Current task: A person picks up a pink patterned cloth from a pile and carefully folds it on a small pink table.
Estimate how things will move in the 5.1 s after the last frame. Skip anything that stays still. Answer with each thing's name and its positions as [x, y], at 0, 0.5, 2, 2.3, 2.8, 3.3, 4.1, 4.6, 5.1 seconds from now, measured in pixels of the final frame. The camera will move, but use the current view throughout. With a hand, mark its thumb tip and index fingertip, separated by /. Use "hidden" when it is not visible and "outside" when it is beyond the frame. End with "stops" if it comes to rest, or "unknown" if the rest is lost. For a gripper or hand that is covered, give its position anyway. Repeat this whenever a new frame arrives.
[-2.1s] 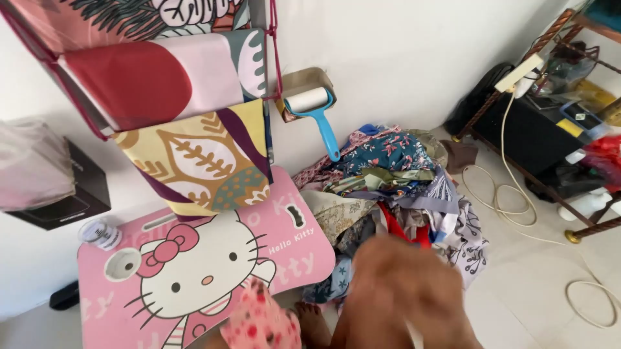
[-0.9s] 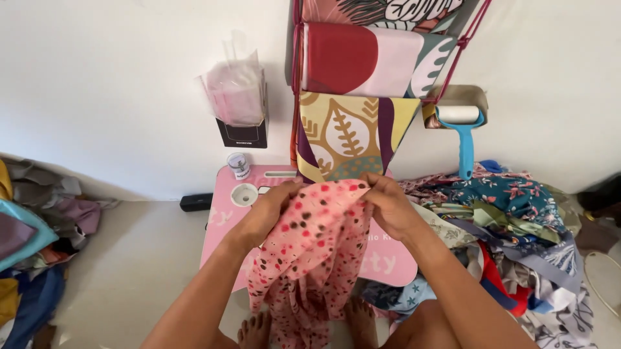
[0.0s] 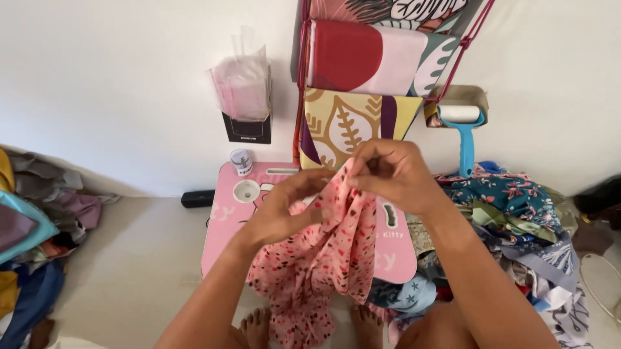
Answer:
pink spotted cloth: [320, 252] [309, 230] [308, 216] [335, 220] [313, 248] [302, 252] [308, 238] [303, 215] [305, 267]
left hand: [323, 213]/[330, 180] [264, 161]/[265, 163] [291, 168]/[295, 182] [343, 232]/[333, 183] [310, 178]/[311, 208] [328, 182]/[328, 183] [281, 180]/[283, 180] [121, 142]/[130, 159] [346, 223]/[348, 188]
right hand: [345, 186]/[354, 176] [368, 216]/[370, 207] [362, 177]/[357, 182] [370, 159]/[364, 168] [358, 168]/[360, 173] [339, 186]/[333, 190] [364, 189]/[370, 183] [406, 181]/[429, 180] [340, 217]/[344, 205]

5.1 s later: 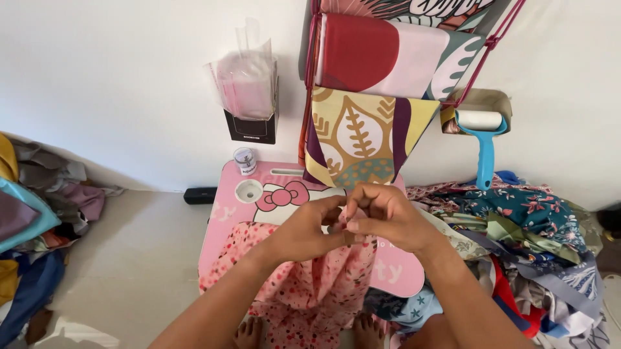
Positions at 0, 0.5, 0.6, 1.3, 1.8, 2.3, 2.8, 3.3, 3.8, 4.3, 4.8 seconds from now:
pink spotted cloth: [306, 281] [298, 237] [296, 237] [319, 250] [309, 267] [302, 253] [298, 272] [304, 267] [302, 267] [301, 271] [302, 272]
left hand: [353, 235]/[356, 196] [242, 152]/[242, 153] [235, 150]/[235, 153] [258, 177]/[244, 154] [331, 198]/[335, 188] [301, 185]/[303, 166] [326, 200]/[332, 175] [323, 205]/[324, 201] [310, 192]/[306, 169] [313, 189]/[327, 189] [327, 205]/[330, 203]
right hand: [347, 229]/[351, 216] [372, 224]/[365, 194] [369, 226]/[361, 208] [404, 178]/[410, 176] [340, 215]/[340, 189] [355, 183]/[355, 172] [318, 223]/[323, 218] [334, 205]/[344, 208] [341, 196]/[338, 190] [323, 208]/[327, 198] [338, 199]/[334, 197]

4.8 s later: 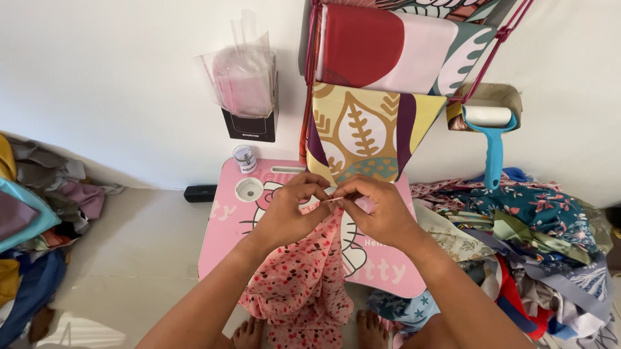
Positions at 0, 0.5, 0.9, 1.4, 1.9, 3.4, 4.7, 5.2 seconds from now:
pink spotted cloth: [303, 276] [302, 277] [347, 251] [350, 240] [326, 242] [297, 287] [295, 272] [275, 250]
left hand: [329, 206]/[331, 205] [325, 220]/[318, 238] [269, 215]/[262, 227] [211, 189]/[195, 205] [151, 188]/[134, 195] [330, 216]/[331, 205] [308, 179]/[310, 179] [193, 139]/[200, 143]
right hand: [339, 200]/[336, 199] [362, 206]/[364, 198] [493, 185]/[496, 179] [539, 179]/[547, 184] [536, 171]/[548, 172] [330, 209]/[330, 198] [321, 239]/[320, 237] [336, 263]/[354, 261]

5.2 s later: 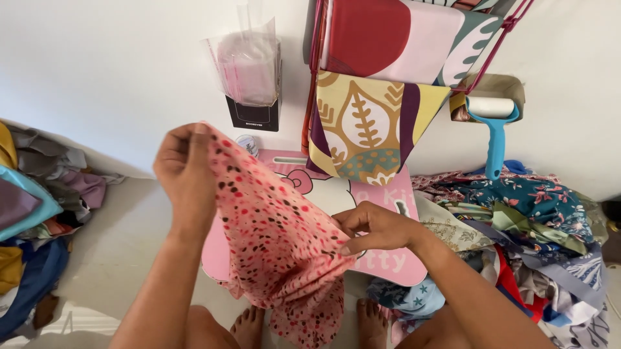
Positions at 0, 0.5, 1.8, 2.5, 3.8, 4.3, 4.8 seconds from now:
pink spotted cloth: [281, 238] [271, 230] [292, 253] [302, 261] [295, 258] [297, 231] [293, 219]
left hand: [200, 127]/[207, 130] [162, 128]/[167, 131] [267, 172]/[269, 156] [321, 187]/[329, 183] [314, 176]/[320, 174] [262, 164]/[269, 164] [181, 145]/[189, 146]
right hand: [341, 252]/[358, 250] [346, 225]/[356, 221] [351, 205]/[353, 195] [337, 213]/[342, 201] [322, 208]/[327, 215] [348, 196]/[339, 193] [376, 184]/[368, 179]

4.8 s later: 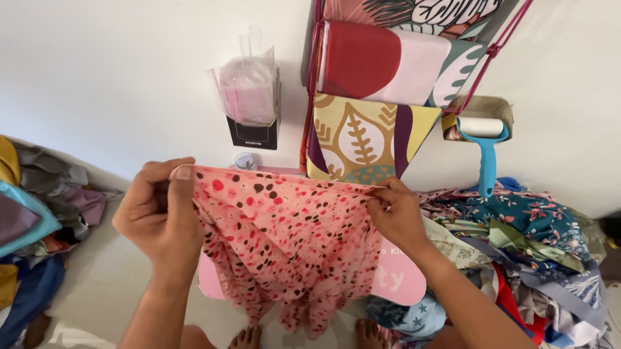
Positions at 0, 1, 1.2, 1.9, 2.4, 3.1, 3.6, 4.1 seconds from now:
pink spotted cloth: [291, 238] [275, 242] [268, 257] [265, 280] [274, 275] [276, 279] [273, 277] [269, 274]
left hand: [185, 167]/[192, 168] [146, 163]/[155, 163] [158, 162]/[169, 164] [262, 191]/[271, 191] [277, 191]/[284, 192] [275, 199]/[284, 201] [253, 189]/[264, 189] [242, 179]/[252, 178]
right hand: [372, 203]/[364, 198] [387, 219]/[378, 221] [363, 251]/[358, 252] [311, 247]/[307, 235] [291, 267]/[297, 266] [297, 258]/[294, 256] [306, 251]/[301, 246] [295, 260]/[296, 261]

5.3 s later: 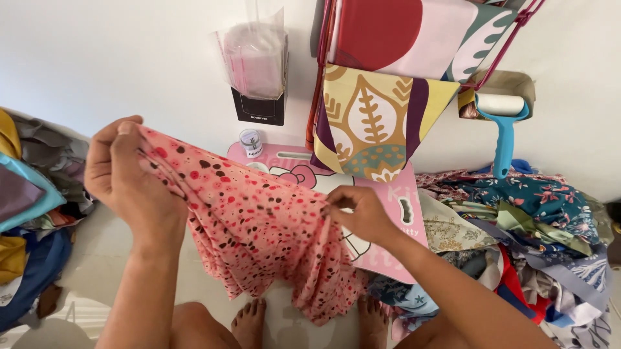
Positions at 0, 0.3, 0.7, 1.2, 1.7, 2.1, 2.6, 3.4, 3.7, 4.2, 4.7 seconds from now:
pink spotted cloth: [262, 223] [277, 221] [309, 226] [324, 260] [313, 251] [310, 253] [314, 245] [314, 248] [312, 249] [299, 256] [291, 246]
left hand: [130, 131]/[141, 139] [128, 129]/[138, 127] [213, 158]/[207, 140] [340, 210]/[348, 201] [316, 188]/[324, 183] [312, 188]/[319, 184] [299, 177]/[304, 173] [316, 182]/[323, 177] [304, 169]/[309, 165] [304, 170]/[311, 167] [281, 168]/[288, 162]
right hand: [326, 209]/[324, 208] [367, 186]/[368, 181] [406, 176]/[409, 160] [352, 211]/[349, 194] [338, 215]/[349, 211] [327, 225]/[329, 221] [348, 214]/[352, 200] [349, 194]/[352, 186] [351, 197]/[338, 190] [306, 239]/[310, 228] [319, 238]/[322, 236]

